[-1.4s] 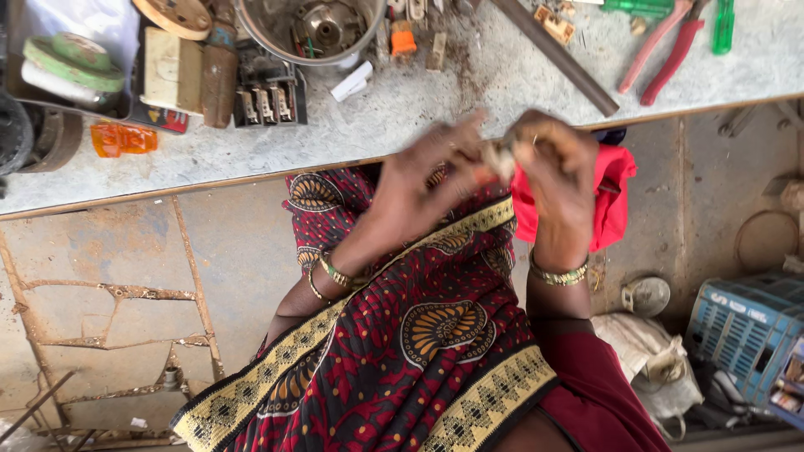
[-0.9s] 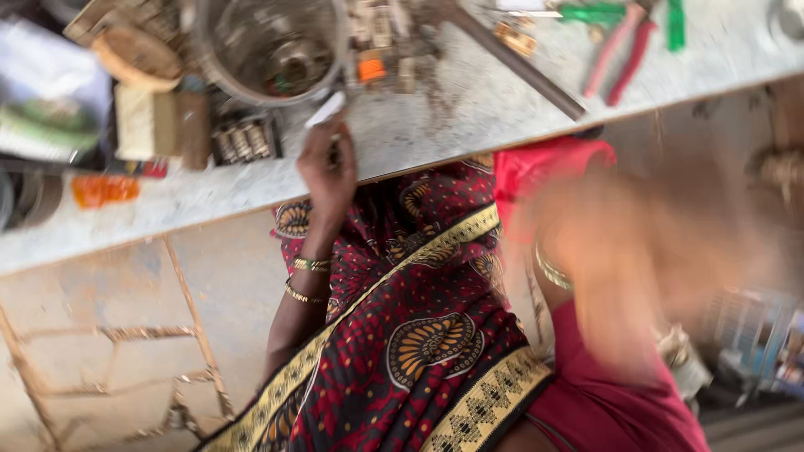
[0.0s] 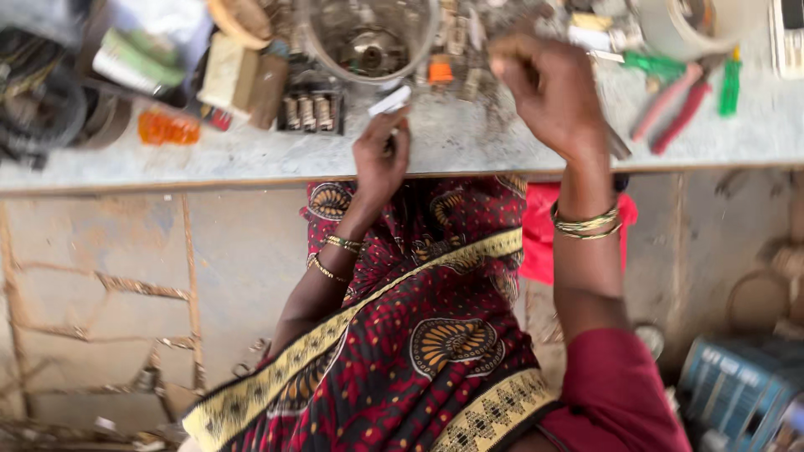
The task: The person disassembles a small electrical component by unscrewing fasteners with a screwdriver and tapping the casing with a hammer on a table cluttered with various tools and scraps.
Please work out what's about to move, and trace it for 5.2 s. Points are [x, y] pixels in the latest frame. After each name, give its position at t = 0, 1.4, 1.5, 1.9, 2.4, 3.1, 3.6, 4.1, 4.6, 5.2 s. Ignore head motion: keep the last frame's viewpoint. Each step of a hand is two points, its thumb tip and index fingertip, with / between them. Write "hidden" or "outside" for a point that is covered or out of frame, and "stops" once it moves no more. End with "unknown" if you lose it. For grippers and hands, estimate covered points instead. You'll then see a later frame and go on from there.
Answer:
small beige switch component: [391, 143] [489, 113] [495, 118] [517, 136] [516, 147] [505, 152] [505, 151] [432, 119] [413, 112] [413, 112]
small brown switch piece: [472, 83] hidden hidden hidden hidden hidden hidden hidden hidden [416, 92]
left hand: [399, 122]/[401, 106] [484, 130]/[483, 83] [484, 136]/[492, 94] [501, 159]/[512, 122] [501, 172]/[506, 135] [493, 161]/[496, 136] [491, 161]/[494, 133] [436, 122]/[423, 126] [426, 115]/[416, 108] [421, 119]/[424, 93]
right hand: [495, 59]/[490, 40] [503, 123]/[513, 96] [507, 127]/[518, 101] [526, 144]/[536, 118] [524, 160]/[533, 129] [531, 172]/[532, 132] [531, 164]/[538, 133] [515, 83]/[524, 62] [483, 74]/[487, 60] [478, 37]/outside

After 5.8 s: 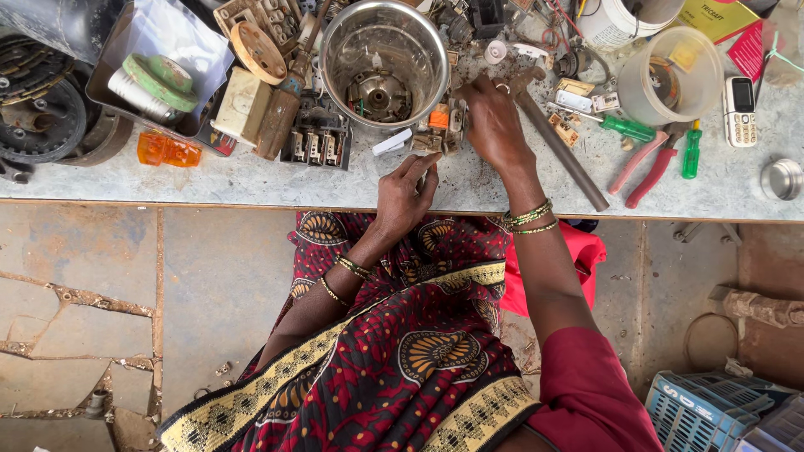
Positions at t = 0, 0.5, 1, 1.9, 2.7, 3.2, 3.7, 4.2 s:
white rectangular switch: [456, 121] [454, 133] [455, 151] stops
right hand: [482, 115]/[459, 94] [483, 112]/[465, 104] [444, 87]/[436, 51] [488, 105]/[485, 106] [471, 264]/[487, 247] [476, 282]/[478, 278] [517, 77]/[515, 74] [494, 65]/[486, 57]

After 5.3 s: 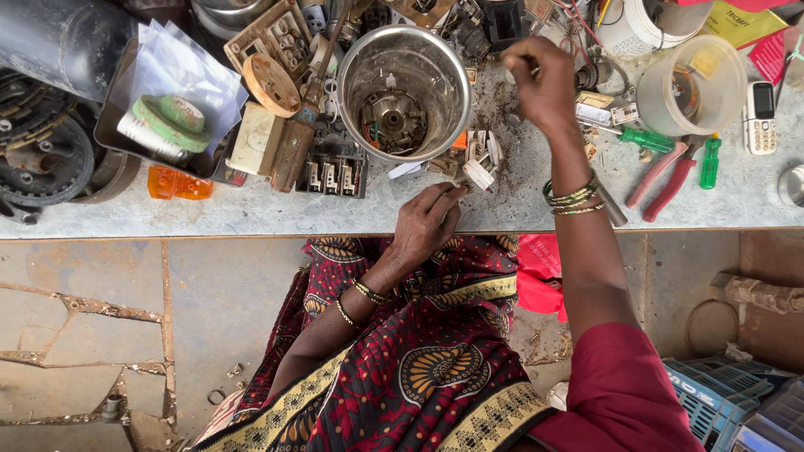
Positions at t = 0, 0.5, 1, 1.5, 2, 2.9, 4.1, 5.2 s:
right hand: [508, 53]/[503, 57] [511, 43]/[490, 41] [498, 60]/[489, 56] [474, 40]/[469, 41] [472, 60]/[470, 64] [500, 67]/[505, 59] [513, 70]/[511, 73] [446, 106]/[449, 93]

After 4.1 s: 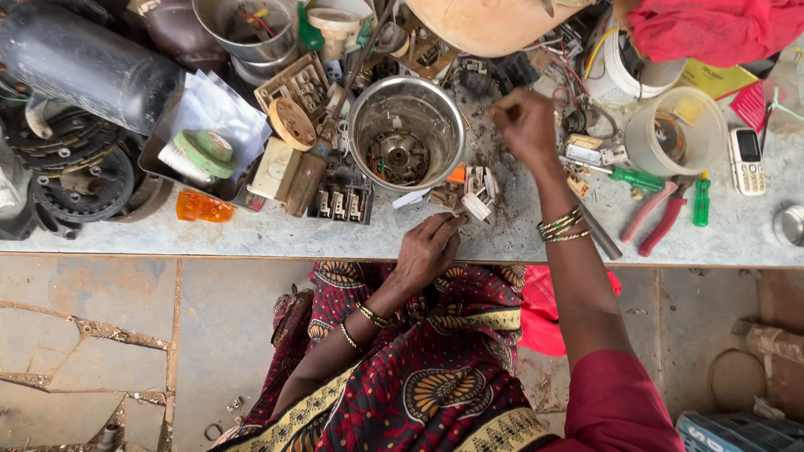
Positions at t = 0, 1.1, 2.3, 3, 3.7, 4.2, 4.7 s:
right hand: [495, 111]/[494, 113] [432, 134]/[435, 124] [481, 121]/[476, 123] [506, 129]/[505, 127] [502, 116]/[498, 119] [485, 102]/[486, 106] [490, 120]/[483, 121]

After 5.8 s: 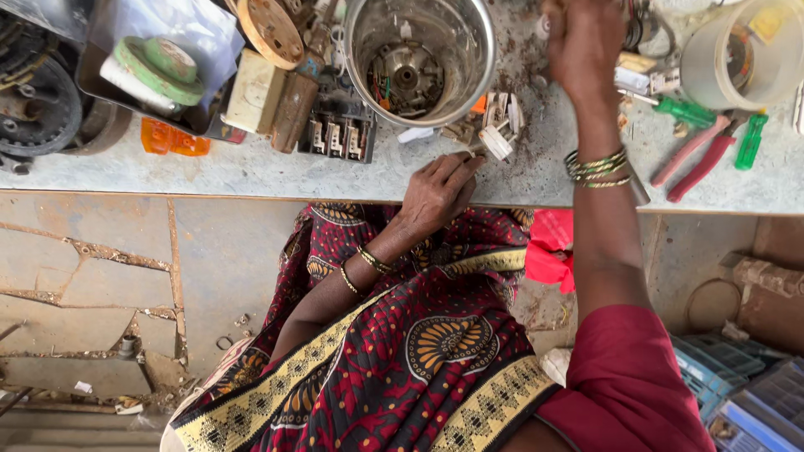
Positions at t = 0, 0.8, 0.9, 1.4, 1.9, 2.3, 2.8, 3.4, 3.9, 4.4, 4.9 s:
right hand: [556, 23]/[547, 25] [549, 22]/[558, 25] [547, 41]/[543, 49] [547, 56]/[530, 64] [533, 63]/[522, 61] [548, 18]/[569, 26] [550, 75]/[528, 65] [540, 73]/[519, 49] [522, 45]/[518, 37] [541, 56]/[514, 21] [509, 52]/[503, 41]

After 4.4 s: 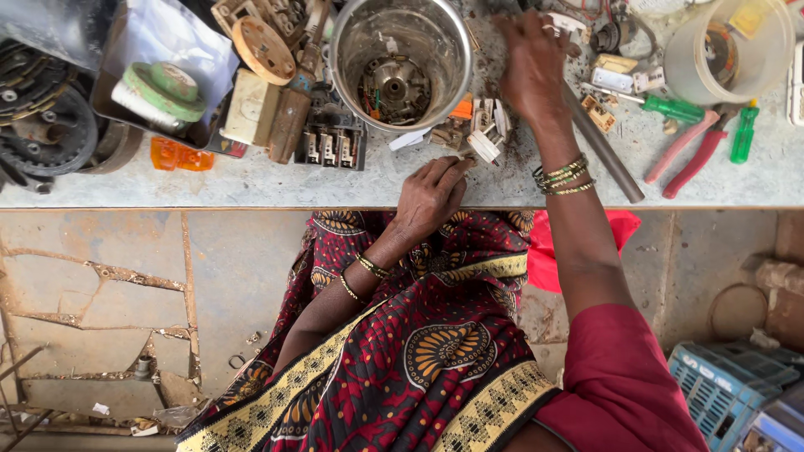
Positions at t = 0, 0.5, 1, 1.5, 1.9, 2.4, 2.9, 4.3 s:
right hand: [526, 60]/[498, 28] [495, 57]/[488, 47] [523, 55]/[499, 49] [530, 66]/[509, 54] [499, 85]/[485, 71] [549, 64]/[534, 36] [561, 72]/[574, 27] [628, 11]/outside

